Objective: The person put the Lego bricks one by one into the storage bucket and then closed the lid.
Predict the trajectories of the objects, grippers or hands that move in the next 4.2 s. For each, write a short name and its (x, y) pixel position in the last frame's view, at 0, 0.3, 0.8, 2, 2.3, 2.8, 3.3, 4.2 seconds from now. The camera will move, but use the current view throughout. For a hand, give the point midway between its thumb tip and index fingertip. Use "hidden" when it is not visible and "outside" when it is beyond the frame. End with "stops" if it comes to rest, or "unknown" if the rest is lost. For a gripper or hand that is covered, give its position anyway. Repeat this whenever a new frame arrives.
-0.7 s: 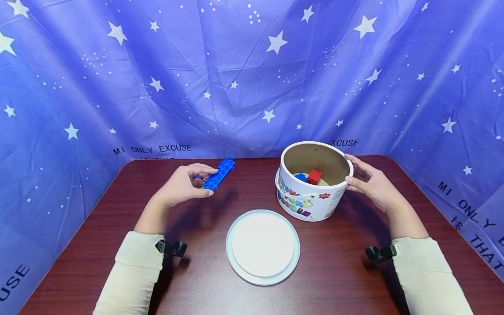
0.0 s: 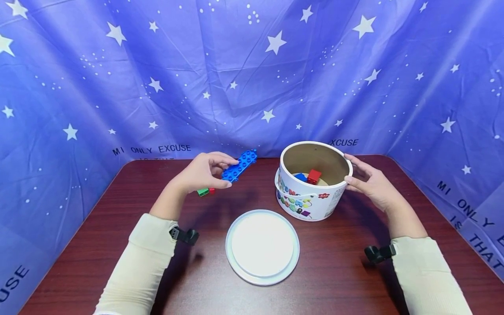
long flat blue Lego plate: (239, 165) (252, 162) (276, 157) (298, 170) hidden hidden hidden hidden
left hand: (237, 175) (249, 171) (273, 165) (304, 159) (302, 157) (282, 153) (266, 156) (235, 162)

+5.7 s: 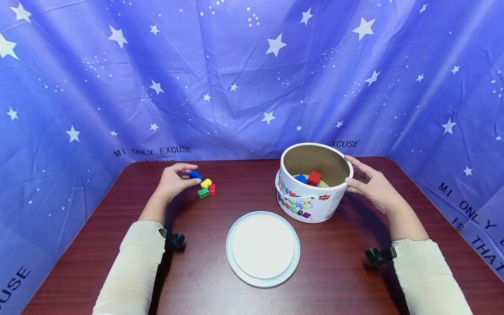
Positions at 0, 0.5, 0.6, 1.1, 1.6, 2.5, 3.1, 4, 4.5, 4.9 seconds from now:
small blue Lego brick: (195, 175) (195, 175) (195, 175) (195, 176) (194, 173) (204, 173) (217, 172) (239, 172) (257, 169) (271, 163)
left hand: (200, 174) (199, 176) (200, 175) (201, 176) (199, 173) (210, 173) (221, 171) (245, 172) (264, 169) (278, 164)

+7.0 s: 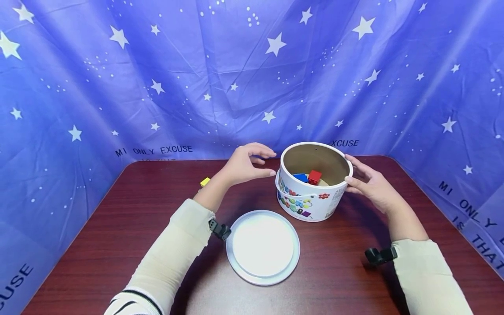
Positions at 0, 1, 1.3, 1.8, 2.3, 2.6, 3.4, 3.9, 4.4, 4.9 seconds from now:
green Lego brick: (204, 192) (204, 192) (204, 192) (204, 192) (204, 192) (204, 192) (205, 191) (208, 187) (217, 185) (228, 186)
left hand: (278, 164) (232, 175) (222, 177) (212, 180) (206, 188) (205, 192) (207, 193) (209, 189) (220, 188) (229, 190)

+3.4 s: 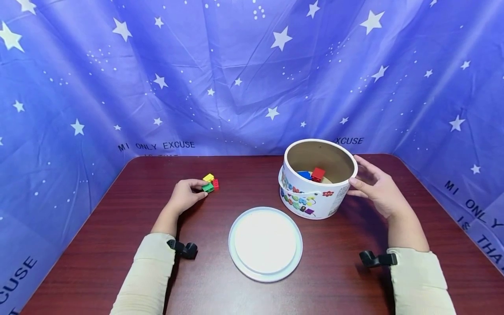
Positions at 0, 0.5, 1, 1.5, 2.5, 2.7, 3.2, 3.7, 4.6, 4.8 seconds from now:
green Lego brick: (208, 187) (211, 184) (220, 182) (231, 183) (255, 177) (259, 172) (273, 159) (290, 149) (319, 176) (325, 182)
left hand: (210, 189) (212, 186) (223, 185) (233, 187) (257, 180) (262, 174) (275, 162) (292, 152) (297, 154) (290, 155)

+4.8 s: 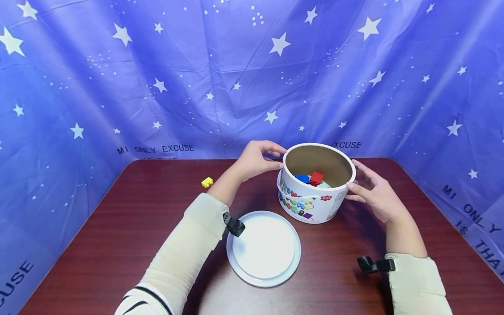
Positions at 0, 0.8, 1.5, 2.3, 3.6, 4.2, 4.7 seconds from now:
yellow Lego brick: (207, 182) (207, 182) (207, 182) (207, 182) (208, 182) (208, 178) (216, 172)
left hand: (288, 159) (264, 166) (239, 174) (215, 178) (210, 184) (210, 180) (218, 175)

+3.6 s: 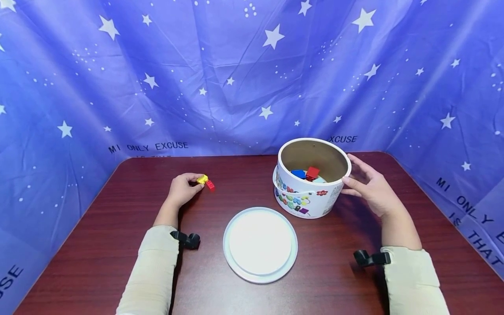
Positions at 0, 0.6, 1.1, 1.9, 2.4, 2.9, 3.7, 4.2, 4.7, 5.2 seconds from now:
yellow Lego brick: (202, 179) (203, 176) (211, 169) (229, 167) (243, 171) (255, 166) (278, 154) (291, 155) hidden hidden
left hand: (205, 181) (205, 178) (213, 172) (232, 170) (245, 174) (258, 169) (282, 157) (294, 153) (285, 151) (269, 154)

